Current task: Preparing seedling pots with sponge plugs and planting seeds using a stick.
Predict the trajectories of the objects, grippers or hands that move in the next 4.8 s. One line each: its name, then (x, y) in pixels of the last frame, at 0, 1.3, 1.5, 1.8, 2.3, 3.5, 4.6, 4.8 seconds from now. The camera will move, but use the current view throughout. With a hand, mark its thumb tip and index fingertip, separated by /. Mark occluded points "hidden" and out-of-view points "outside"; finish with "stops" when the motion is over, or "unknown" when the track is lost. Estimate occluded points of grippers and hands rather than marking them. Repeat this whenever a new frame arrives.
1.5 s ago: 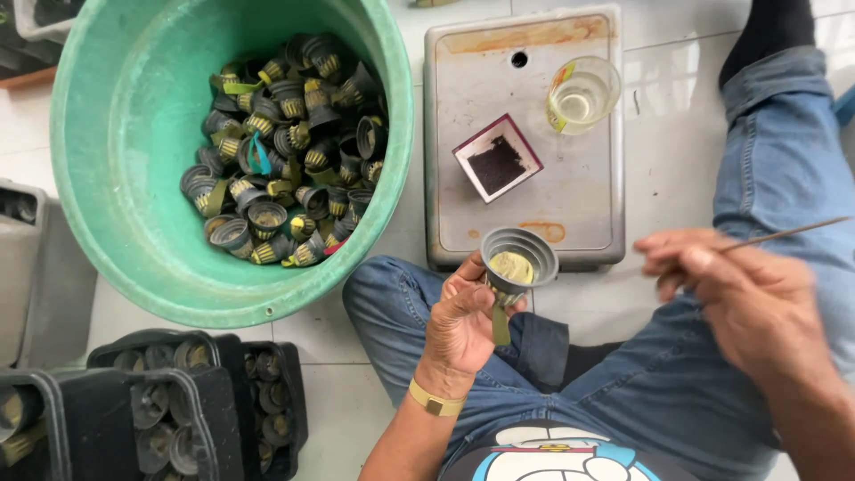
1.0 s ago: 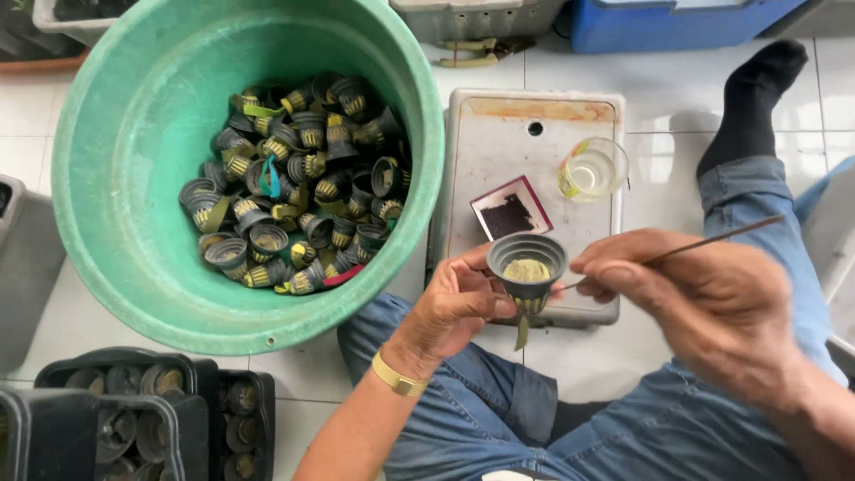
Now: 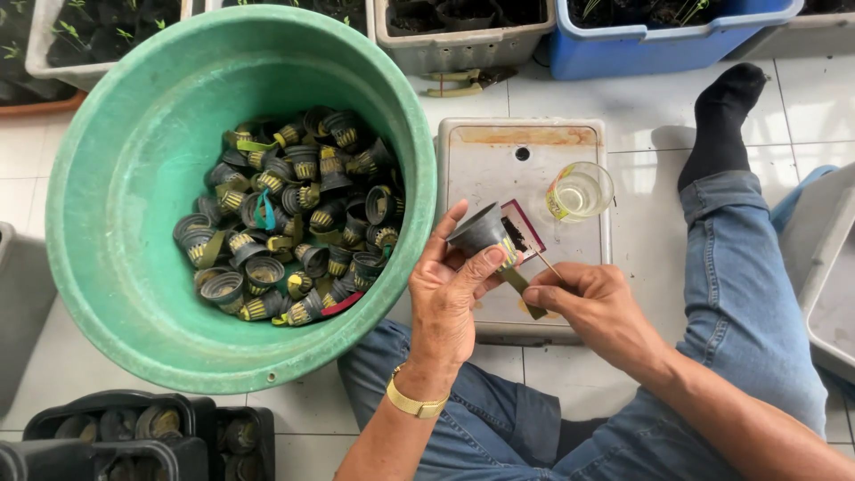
gray net pot with sponge plug: (484, 237) (511, 309) stops
thin wooden stick: (554, 273) (618, 321) (613, 325) (606, 339) (606, 327) (600, 356) stops
left hand: (499, 254)/(467, 202) (506, 327)/(486, 271) (507, 324)/(488, 269) (507, 325)/(490, 271) stops
right hand: (533, 291)/(529, 294) (568, 319)/(561, 299) (560, 324)/(557, 303) (551, 327)/(545, 307) (549, 319)/(546, 299) (547, 330)/(541, 316) stops

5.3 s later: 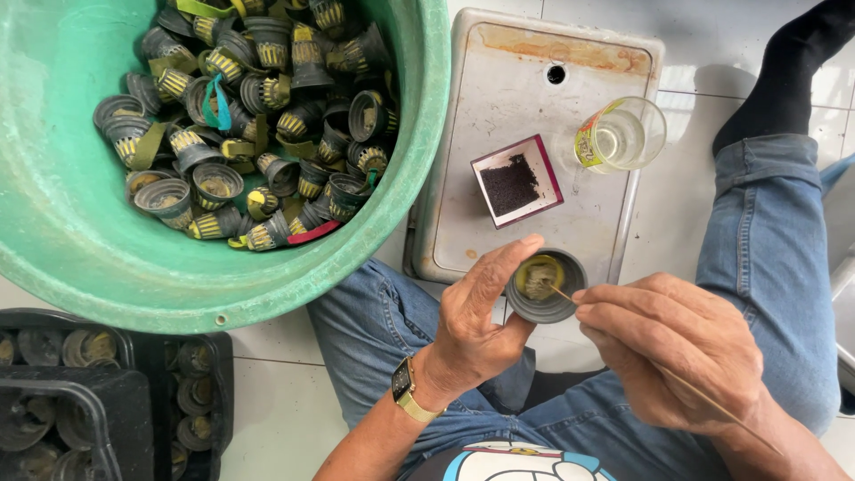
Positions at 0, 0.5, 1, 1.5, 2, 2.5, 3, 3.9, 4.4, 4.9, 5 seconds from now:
gray net pot with sponge plug: (545, 285) (549, 288) (545, 284) (539, 260) (510, 166) (482, 152) (486, 140) (477, 150) (478, 148) (482, 146) (490, 151)
thin wooden stick: (664, 370) (665, 377) (645, 384) (686, 222) (713, 114) (722, 114) (678, 130) (631, 213) (566, 161) (562, 240) (579, 232)
left hand: (534, 297)/(532, 241) (540, 301)/(537, 243) (536, 298)/(531, 241) (521, 281)/(523, 215) (490, 208)/(506, 120) (478, 199)/(479, 119) (476, 188)/(482, 109) (467, 190)/(470, 117) (467, 187)/(466, 116) (474, 189)/(469, 115) (480, 193)/(479, 119)
right hand: (587, 318)/(593, 303) (588, 319)/(595, 303) (583, 323)/(584, 309) (675, 332)/(674, 299) (682, 126)/(684, 119) (711, 115)/(716, 101) (667, 129)/(670, 103) (616, 205)/(614, 176) (559, 172)/(557, 154) (575, 249)/(570, 226) (587, 244)/(577, 216)

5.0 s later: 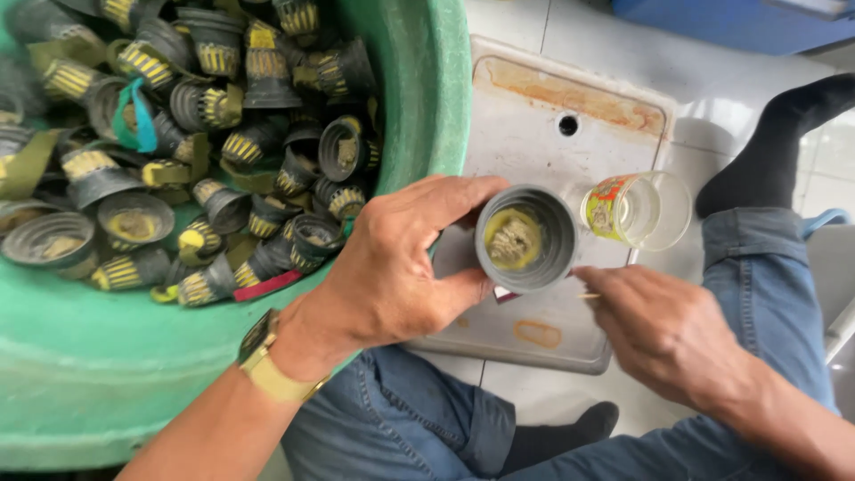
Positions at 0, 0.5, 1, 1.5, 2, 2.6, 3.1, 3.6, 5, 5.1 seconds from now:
gray net pot with sponge plug: (524, 238) (526, 331) (570, 309) stops
thin wooden stick: (592, 297) (770, 334) (724, 335) (736, 388) (770, 456) hidden hidden hidden (690, 240) (653, 237)
maroon and white seed box: (505, 291) (505, 291) (505, 291) (627, 363) outside outside outside outside (544, 214) (544, 207)
left hand: (500, 279)/(505, 189) (536, 360)/(516, 300) (510, 301)/(452, 273) (542, 350)/(532, 304) outside/(593, 380) outside/(601, 400) outside/(602, 397) outside/(598, 389) (497, 187)/(499, 175) (501, 185)/(502, 175)
right hand: (601, 310)/(590, 279) (751, 333)/(721, 307) (714, 371)/(694, 341) (724, 388)/(702, 347) (756, 473)/(734, 415) outside/(775, 480) outside outside (667, 253)/(647, 233) (649, 246)/(623, 229)

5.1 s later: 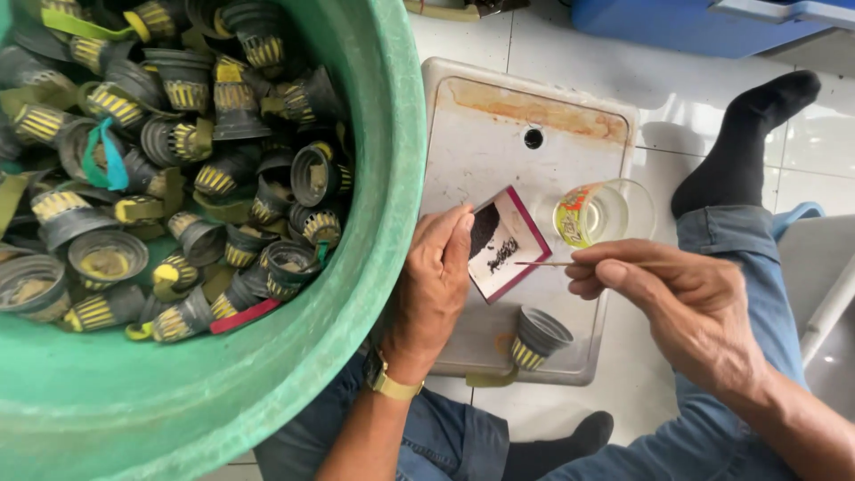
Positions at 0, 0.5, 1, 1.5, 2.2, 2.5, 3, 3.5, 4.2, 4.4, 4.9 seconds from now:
thin wooden stick: (615, 265) (597, 281) (613, 262) (630, 271) (619, 277) (621, 282) (627, 272) (617, 270) (625, 247) (647, 250) (852, 342)
left hand: (466, 219)/(468, 208) (481, 229)/(472, 204) (513, 302)/(486, 214) (518, 311)/(491, 220) (522, 307)/(491, 224) (523, 307)/(492, 222) (521, 306)/(495, 222) (522, 304)/(496, 221) (504, 293)/(489, 214) (500, 291)/(485, 211) (538, 333)/(513, 289)
right hand: (611, 273)/(587, 257) (576, 290)/(570, 267) (597, 269)/(590, 247) (623, 277)/(612, 258) (618, 282)/(611, 264) (605, 285)/(596, 267) (612, 275)/(605, 257) (607, 272)/(598, 259) (647, 239)/(624, 246) (673, 238)/(647, 247) outside/(843, 340)

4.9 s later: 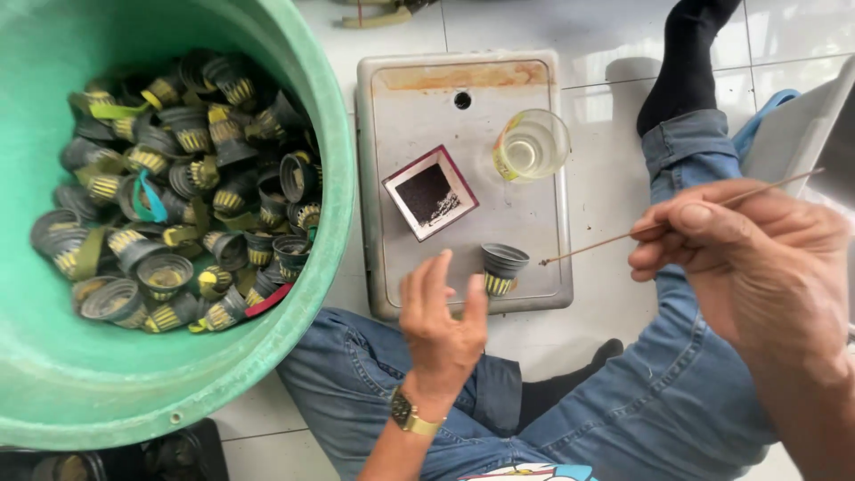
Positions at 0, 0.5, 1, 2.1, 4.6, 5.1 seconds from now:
gray net pot with sponge plug: (502, 269) (535, 329) (560, 399) (548, 386) outside outside
thin wooden stick: (681, 218) (714, 323) (767, 439) (718, 420) hidden hidden
left hand: (477, 281)/(444, 246) (529, 354)/(514, 291) (548, 410)/(541, 373) (542, 415)/(559, 387) outside outside
right hand: (698, 203)/(676, 218) (747, 316)/(716, 325) (754, 426)/(737, 401) (671, 402)/(668, 383) unknown

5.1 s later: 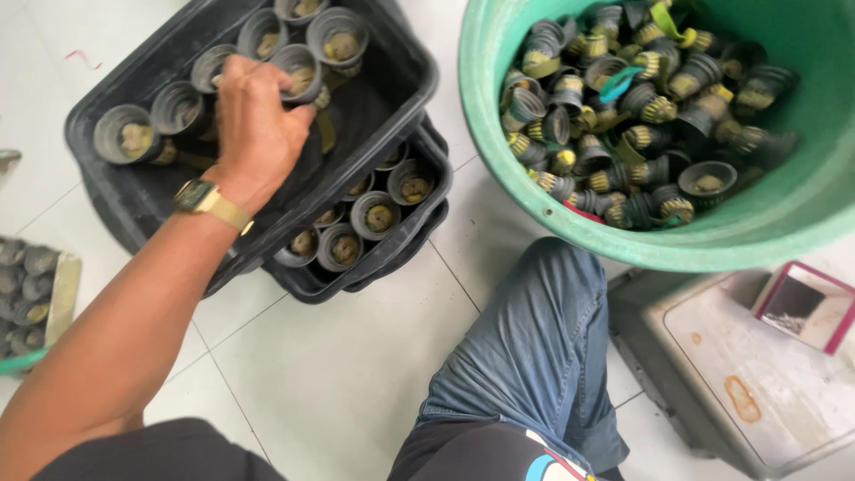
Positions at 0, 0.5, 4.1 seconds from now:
left hand: (307, 109)/(286, 89) (423, 200)/(420, 180) (689, 233)/(701, 188)

